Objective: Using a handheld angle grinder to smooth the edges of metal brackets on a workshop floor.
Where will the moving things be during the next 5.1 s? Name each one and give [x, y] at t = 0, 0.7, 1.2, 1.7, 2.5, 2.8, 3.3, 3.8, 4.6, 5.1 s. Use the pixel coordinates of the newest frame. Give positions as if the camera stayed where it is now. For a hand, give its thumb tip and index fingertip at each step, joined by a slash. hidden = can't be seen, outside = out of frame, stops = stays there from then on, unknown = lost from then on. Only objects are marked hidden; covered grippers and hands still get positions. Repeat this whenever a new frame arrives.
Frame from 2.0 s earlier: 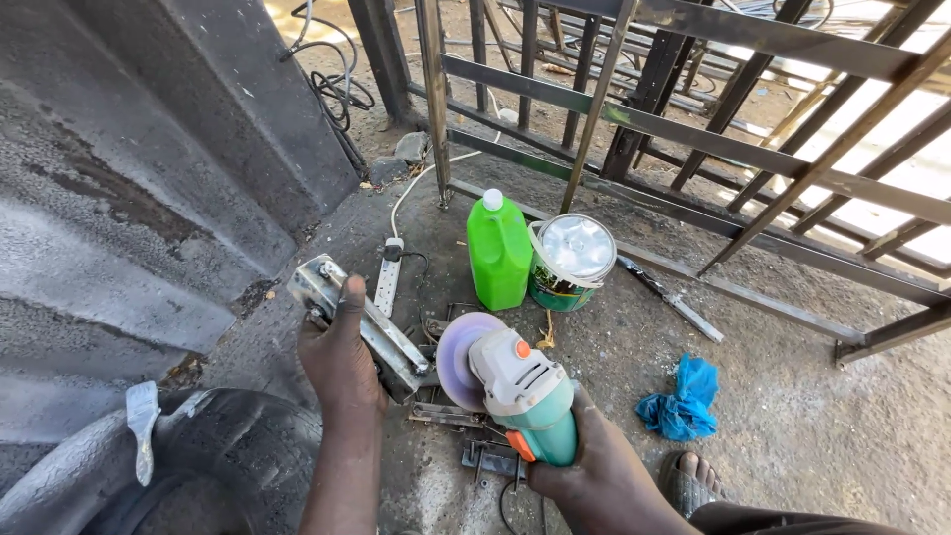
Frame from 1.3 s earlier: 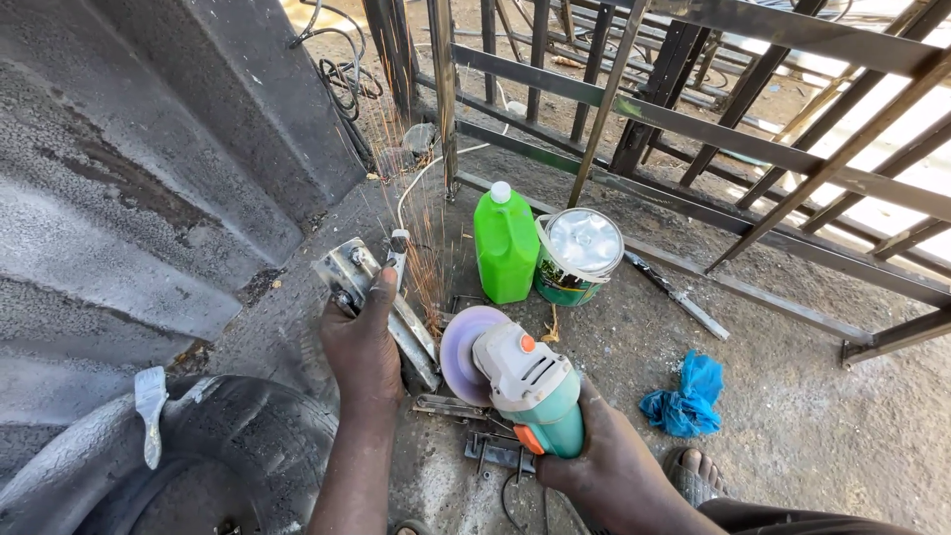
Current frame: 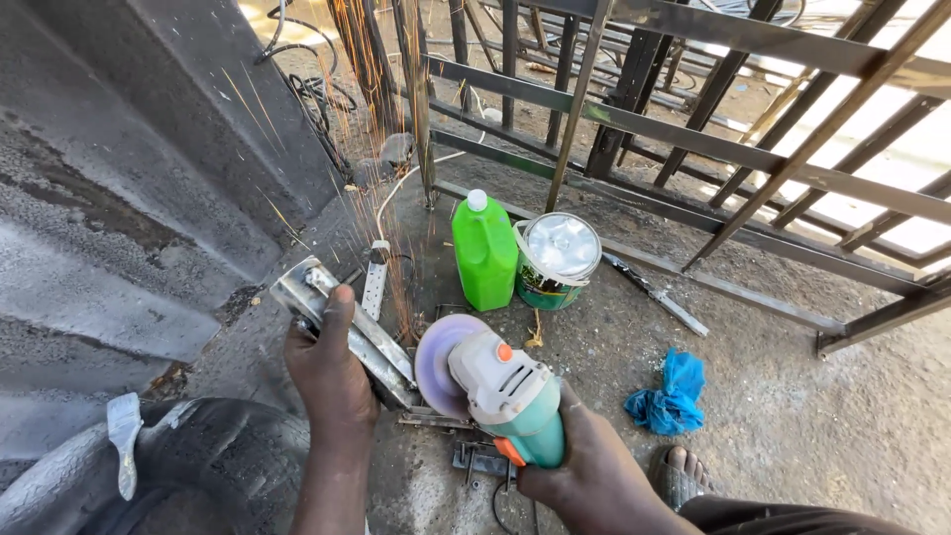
left hand: [349, 291]/[338, 288] [329, 294]/[320, 286] [351, 289]/[334, 284] [354, 295]/[345, 302] [351, 297]/[341, 299] [349, 295]/[340, 295] [326, 295]/[322, 309] [346, 294]/[337, 289] stops
right hand: [523, 478]/[511, 392] [528, 472]/[525, 403] [531, 486]/[534, 412] [522, 485]/[514, 408] [530, 483]/[525, 405] [528, 490]/[524, 405] [534, 482]/[526, 400] [534, 492]/[525, 406] [535, 491]/[527, 418] [530, 494]/[529, 415]

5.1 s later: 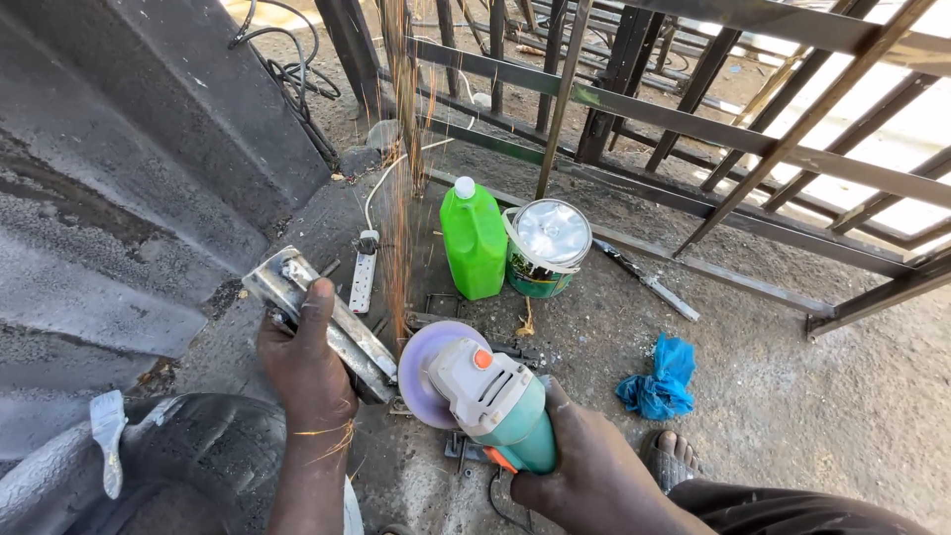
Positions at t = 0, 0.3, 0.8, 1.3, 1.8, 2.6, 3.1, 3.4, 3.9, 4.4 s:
teal angle grinder with purple disc: [490, 401] [490, 400] [492, 392] [497, 415] [501, 407] [493, 431] [490, 430] [498, 411] [502, 394] [505, 393]
metal sliding-bolt bracket: [324, 322] [319, 325] [328, 326] [311, 322] [338, 324] [355, 321] [329, 324] [314, 321] [338, 324] [383, 312]
left hand: [322, 285]/[313, 275] [312, 287]/[302, 273] [322, 283]/[319, 290] [233, 300]/[277, 282] [275, 295]/[304, 287] [295, 298]/[327, 286] [261, 303]/[292, 287] [240, 298]/[288, 280] [286, 293]/[323, 287] [373, 294]/[371, 335]
right hand: [513, 487]/[513, 406] [520, 483]/[517, 412] [514, 476]/[505, 398] [524, 492]/[498, 430] [524, 484]/[503, 403] [525, 502]/[496, 453] [523, 514]/[501, 454] [518, 490]/[493, 419] [515, 479]/[501, 384] [528, 467]/[540, 413]

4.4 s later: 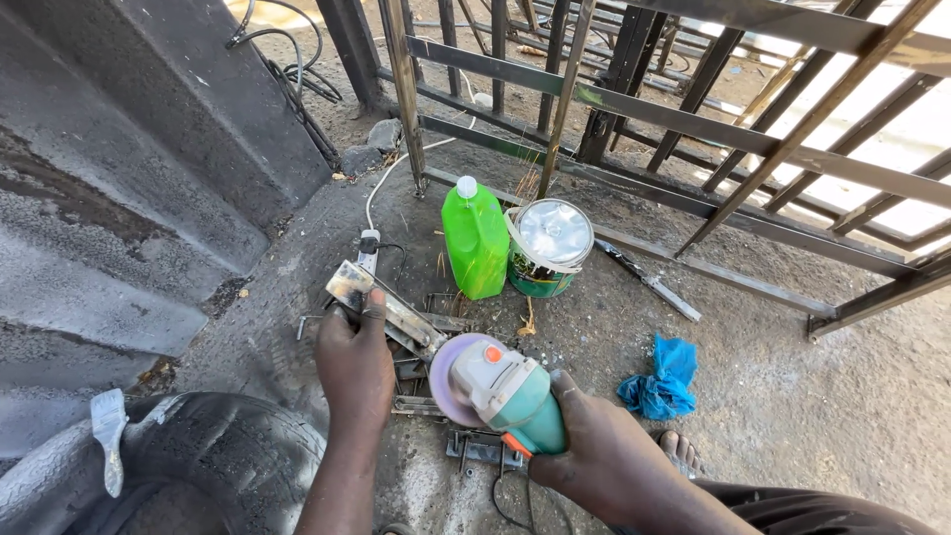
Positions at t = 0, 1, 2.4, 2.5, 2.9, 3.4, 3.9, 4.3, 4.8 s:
teal angle grinder with purple disc: [508, 392] [506, 395] [512, 389] [515, 385] [515, 388] [504, 378] [516, 361] [513, 378] [502, 400]
metal sliding-bolt bracket: [386, 311] [390, 313] [382, 311] [380, 310] [367, 307] [371, 314] [425, 338] [394, 318] [359, 312]
left hand: [376, 292]/[375, 334] [381, 295]/[384, 334] [368, 295]/[373, 324] [364, 293]/[369, 318] [343, 284]/[348, 317] [363, 298]/[369, 316] [415, 305]/[378, 305] [387, 300]/[383, 331] [330, 296]/[343, 309]
right hand: [532, 466]/[543, 412] [536, 471]/[539, 419] [537, 464]/[554, 370] [539, 456]/[550, 404] [537, 460]/[552, 383] [528, 450]/[540, 392] [537, 435]/[556, 379] [540, 451]/[548, 394] [532, 472]/[546, 400]

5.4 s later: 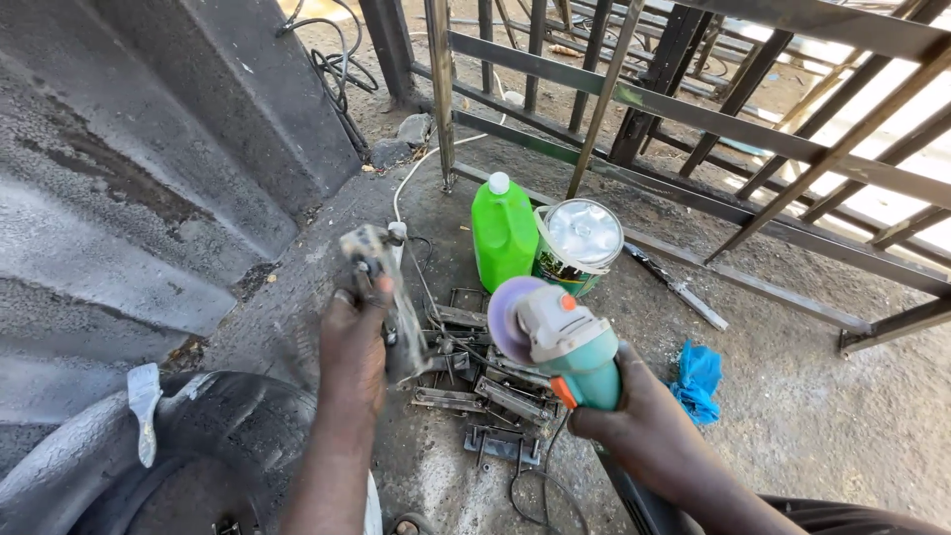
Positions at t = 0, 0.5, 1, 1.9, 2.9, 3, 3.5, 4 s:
teal angle grinder with purple disc: [571, 343] [640, 295] [618, 307] [602, 308] [578, 332] [589, 318] [626, 313] [617, 316]
metal sliding-bolt bracket: [386, 305] [475, 367] [516, 355] [500, 348] [492, 330] [495, 329] [475, 314] [506, 348]
left hand: [391, 286]/[385, 276] [490, 336]/[470, 343] [550, 352]/[517, 325] [532, 345]/[485, 311] [433, 297]/[438, 286] [427, 296]/[429, 287] [479, 340]/[455, 290] [498, 347]/[523, 315]
right hand: [569, 422]/[581, 369] [623, 362]/[642, 322] [621, 384]/[649, 344] [604, 381]/[625, 341] [591, 406]/[609, 353] [599, 393]/[608, 344] [619, 381]/[616, 335] [610, 381]/[613, 341]

